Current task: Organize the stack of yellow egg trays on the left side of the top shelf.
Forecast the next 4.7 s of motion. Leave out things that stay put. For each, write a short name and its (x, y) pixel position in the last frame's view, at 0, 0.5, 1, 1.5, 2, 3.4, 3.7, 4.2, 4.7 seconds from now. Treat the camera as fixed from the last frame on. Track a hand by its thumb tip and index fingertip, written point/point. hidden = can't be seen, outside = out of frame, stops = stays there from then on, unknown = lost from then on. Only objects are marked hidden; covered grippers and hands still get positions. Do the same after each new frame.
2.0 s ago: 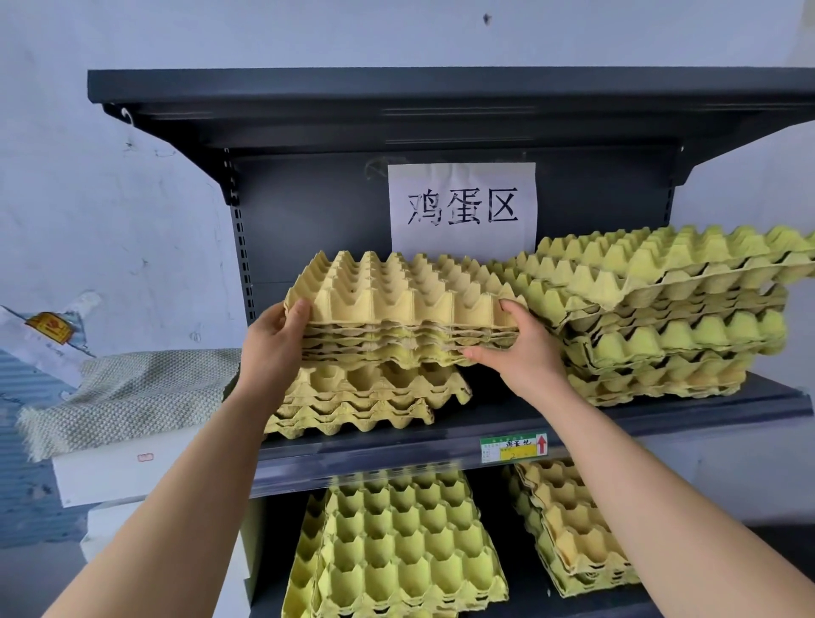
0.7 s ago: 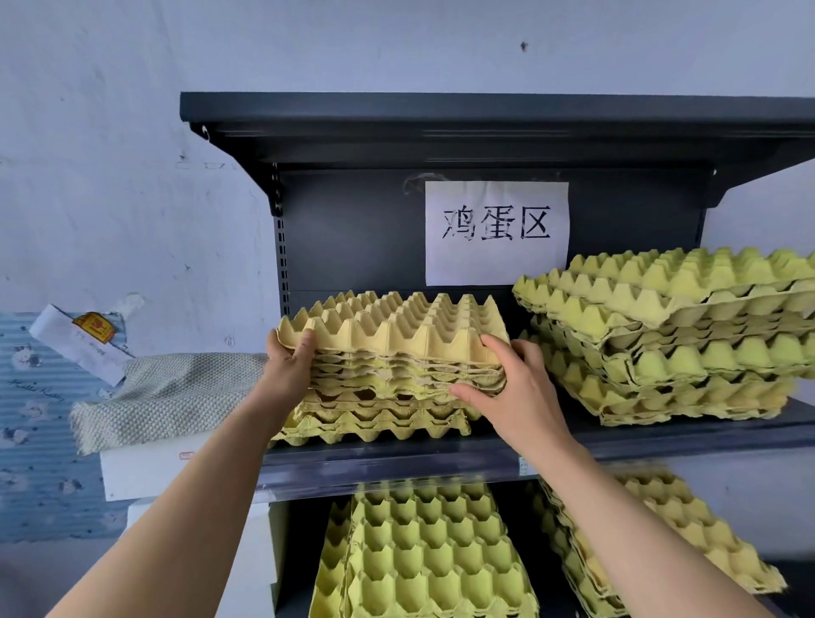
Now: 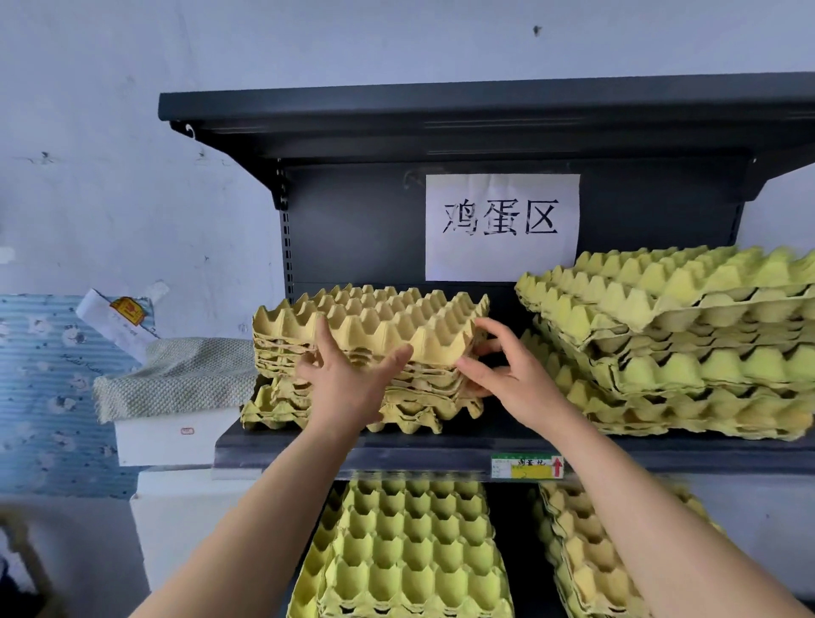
stack of tan-yellow egg trays: (372, 338) (398, 343) (379, 331) (366, 312) (341, 323) (353, 318) (323, 331) (325, 353) (333, 354)
left hand: (411, 346)/(328, 311) (450, 332)/(338, 320) (334, 314)/(288, 311) (286, 312)/(297, 315) (279, 312)/(290, 315) (300, 319)/(295, 320) (266, 334)/(265, 335) (268, 345)/(266, 347) (294, 338)/(274, 324)
right hand: (458, 359)/(469, 316) (478, 343)/(457, 319) (451, 358)/(459, 303) (435, 347)/(465, 307) (401, 354)/(438, 324) (428, 353)/(460, 312) (395, 366)/(425, 324) (399, 357)/(435, 332) (394, 346)/(439, 312)

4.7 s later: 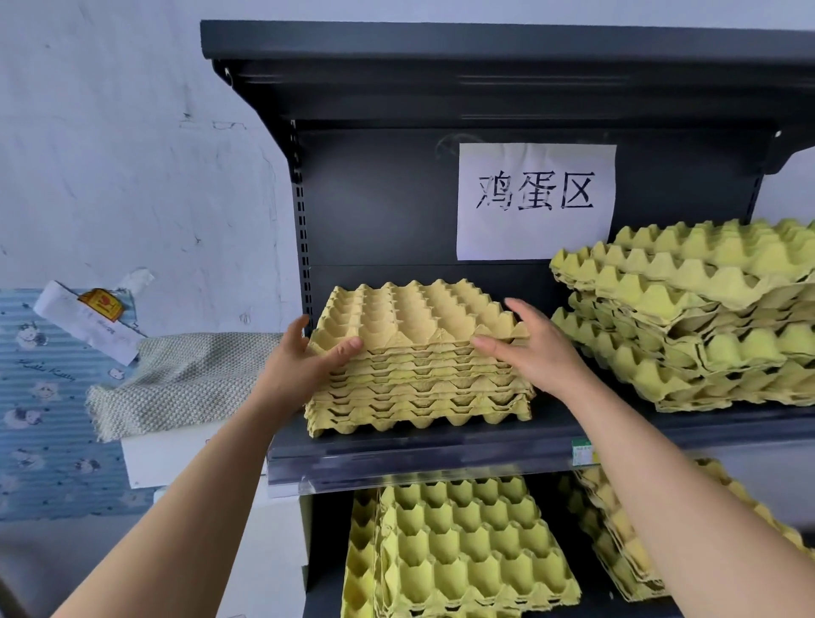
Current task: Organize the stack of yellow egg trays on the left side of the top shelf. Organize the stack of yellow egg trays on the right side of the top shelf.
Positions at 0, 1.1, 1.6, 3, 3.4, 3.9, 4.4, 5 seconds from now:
stack of tan-yellow egg trays: (415, 349) (424, 332) (434, 341) outside stops
stack of green-yellow egg trays: (698, 268) (698, 268) (698, 268) (777, 248) (800, 195) (756, 248) (752, 260) (752, 236)
left hand: (362, 333)/(315, 316) (373, 308)/(337, 309) (383, 323)/(337, 297) outside outside (787, 244)/(771, 249) (811, 296)/(778, 285) (805, 250)/(777, 231)
right hand: (473, 337)/(505, 296) (455, 311)/(469, 304) (484, 324)/(494, 293) outside outside outside outside outside

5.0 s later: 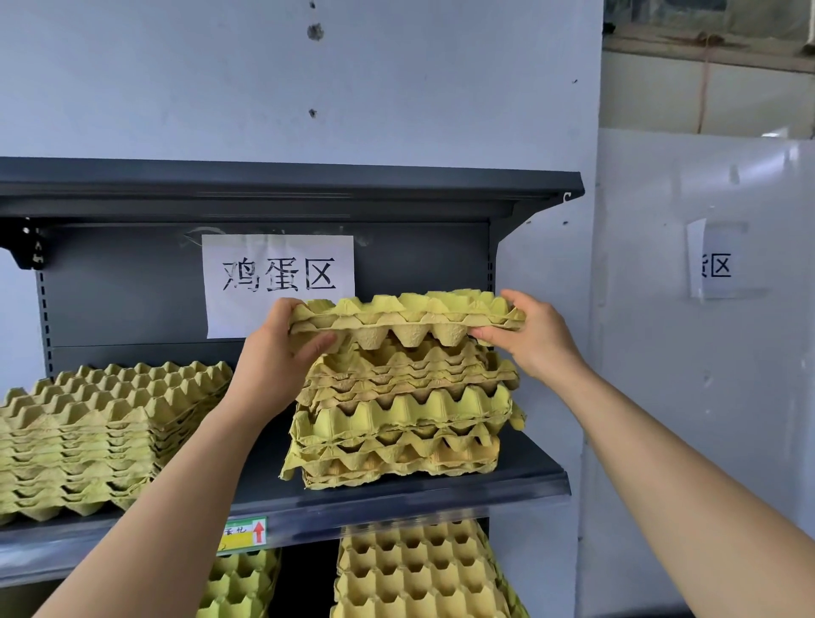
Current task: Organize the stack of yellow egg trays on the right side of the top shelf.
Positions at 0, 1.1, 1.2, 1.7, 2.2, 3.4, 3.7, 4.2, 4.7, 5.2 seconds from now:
stack of green-yellow egg trays: (405, 316) (383, 331) (385, 331) (371, 334) (380, 322) (384, 336) (387, 338) (386, 303) (369, 311) (369, 310)
left hand: (334, 333)/(311, 317) (377, 354)/(331, 335) (363, 355)/(324, 333) (359, 352)/(329, 322) (323, 331)/(304, 319) (294, 326)/(292, 317) (296, 335)/(282, 319) (266, 304)/(280, 313) (318, 299)/(325, 325) (380, 316)/(355, 319)
right hand: (472, 329)/(499, 286) (453, 382)/(457, 302) (466, 378)/(466, 312) (442, 360)/(436, 301) (445, 342)/(447, 289) (406, 348)/(421, 306) (417, 353)/(433, 297) (457, 340)/(467, 278) (432, 340)/(436, 291) (440, 343)/(441, 292)

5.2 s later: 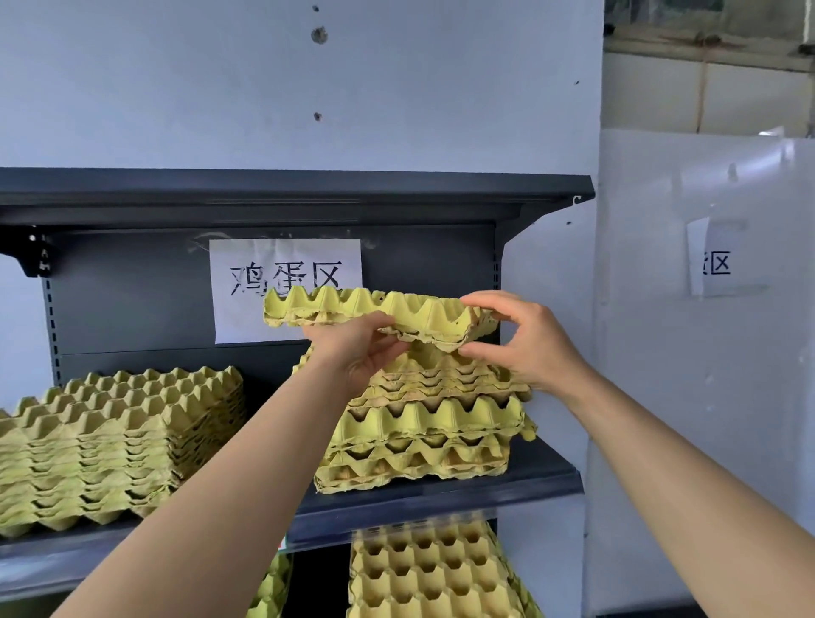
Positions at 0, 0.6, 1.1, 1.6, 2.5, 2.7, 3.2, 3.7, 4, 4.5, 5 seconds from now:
stack of green-yellow egg trays: (382, 315) (405, 304) (386, 326) (378, 335) (400, 327) (422, 327) (426, 359) (424, 347) (414, 330) (408, 348) (418, 356)
left hand: (397, 322)/(369, 324) (336, 322)/(329, 327) (281, 316)/(300, 334) (317, 317)/(312, 335) (305, 311)/(317, 331) (332, 311)/(342, 333) (345, 342)/(338, 354) (346, 340)/(343, 353) (328, 316)/(329, 320) (323, 331)/(323, 333) (323, 335)/(288, 339)
right hand: (459, 348)/(459, 298) (488, 326)/(498, 271) (444, 334)/(446, 316) (430, 351)/(430, 335) (464, 306)/(486, 287) (488, 309)/(506, 290) (503, 334)/(507, 334) (503, 323)/(507, 319) (502, 303)/(502, 302) (493, 321)/(493, 325) (503, 332)/(510, 335)

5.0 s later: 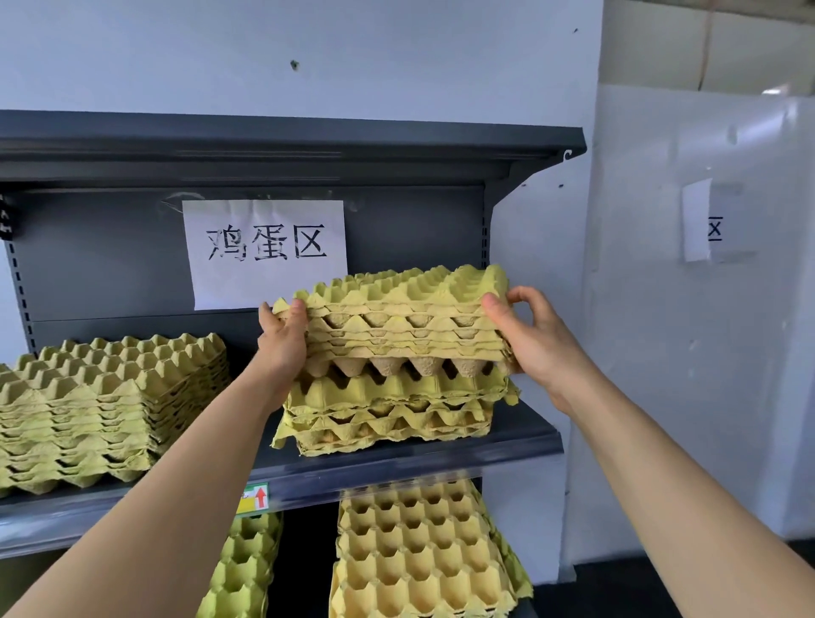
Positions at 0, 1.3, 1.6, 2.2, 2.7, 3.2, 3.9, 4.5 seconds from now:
stack of green-yellow egg trays: (397, 319) (421, 323) (391, 317) (382, 327) (383, 348) (391, 347) (402, 331) (398, 323)
left hand: (299, 297)/(264, 302) (322, 298)/(337, 317) (300, 289)/(316, 305) (296, 290)/(325, 311) (299, 321)/(301, 327) (315, 333)/(298, 331) (322, 313)/(304, 312) (313, 315)/(306, 319)
right hand: (483, 292)/(492, 296) (493, 358)/(498, 256) (469, 355)/(468, 272) (440, 370)/(447, 295) (442, 388)/(456, 296) (455, 349)/(495, 296) (464, 330)/(496, 289) (469, 322)/(497, 275)

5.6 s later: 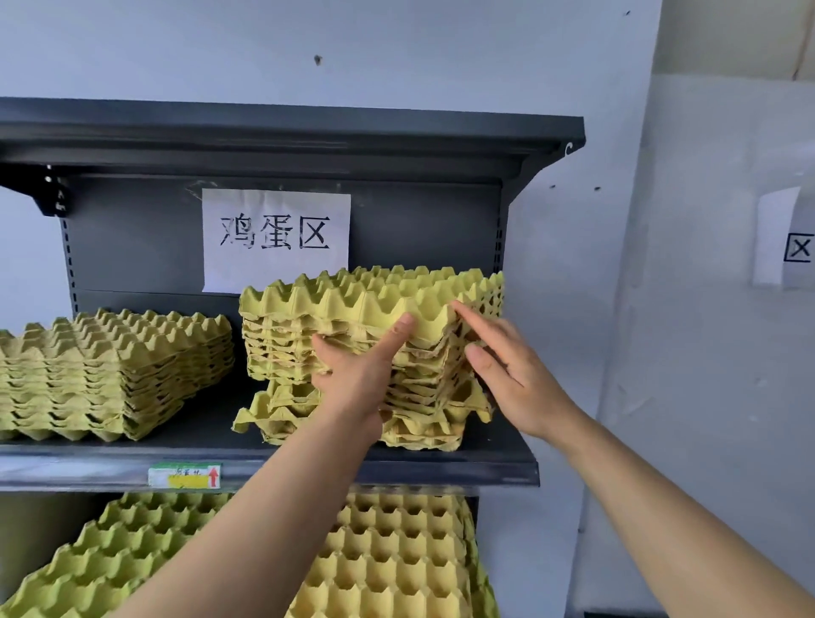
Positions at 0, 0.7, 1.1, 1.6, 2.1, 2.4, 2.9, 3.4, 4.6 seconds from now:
stack of green-yellow egg trays: (376, 329) (397, 329) (421, 308) (402, 319) (397, 321) (383, 310) (375, 341) (380, 347) (344, 354)
left hand: (426, 305)/(318, 326) (428, 340)/(339, 329) (351, 309)/(350, 312) (300, 309)/(323, 327) (305, 297)/(335, 312) (281, 293)/(318, 302) (268, 330)/(310, 343) (325, 349)/(296, 327) (280, 360)/(261, 340)
right hand: (466, 342)/(455, 298) (468, 364)/(475, 284) (429, 347)/(455, 279) (377, 351)/(403, 288) (439, 342)/(494, 276) (426, 335)/(480, 277) (420, 373)/(461, 319) (441, 354)/(479, 327) (410, 364)/(453, 339)

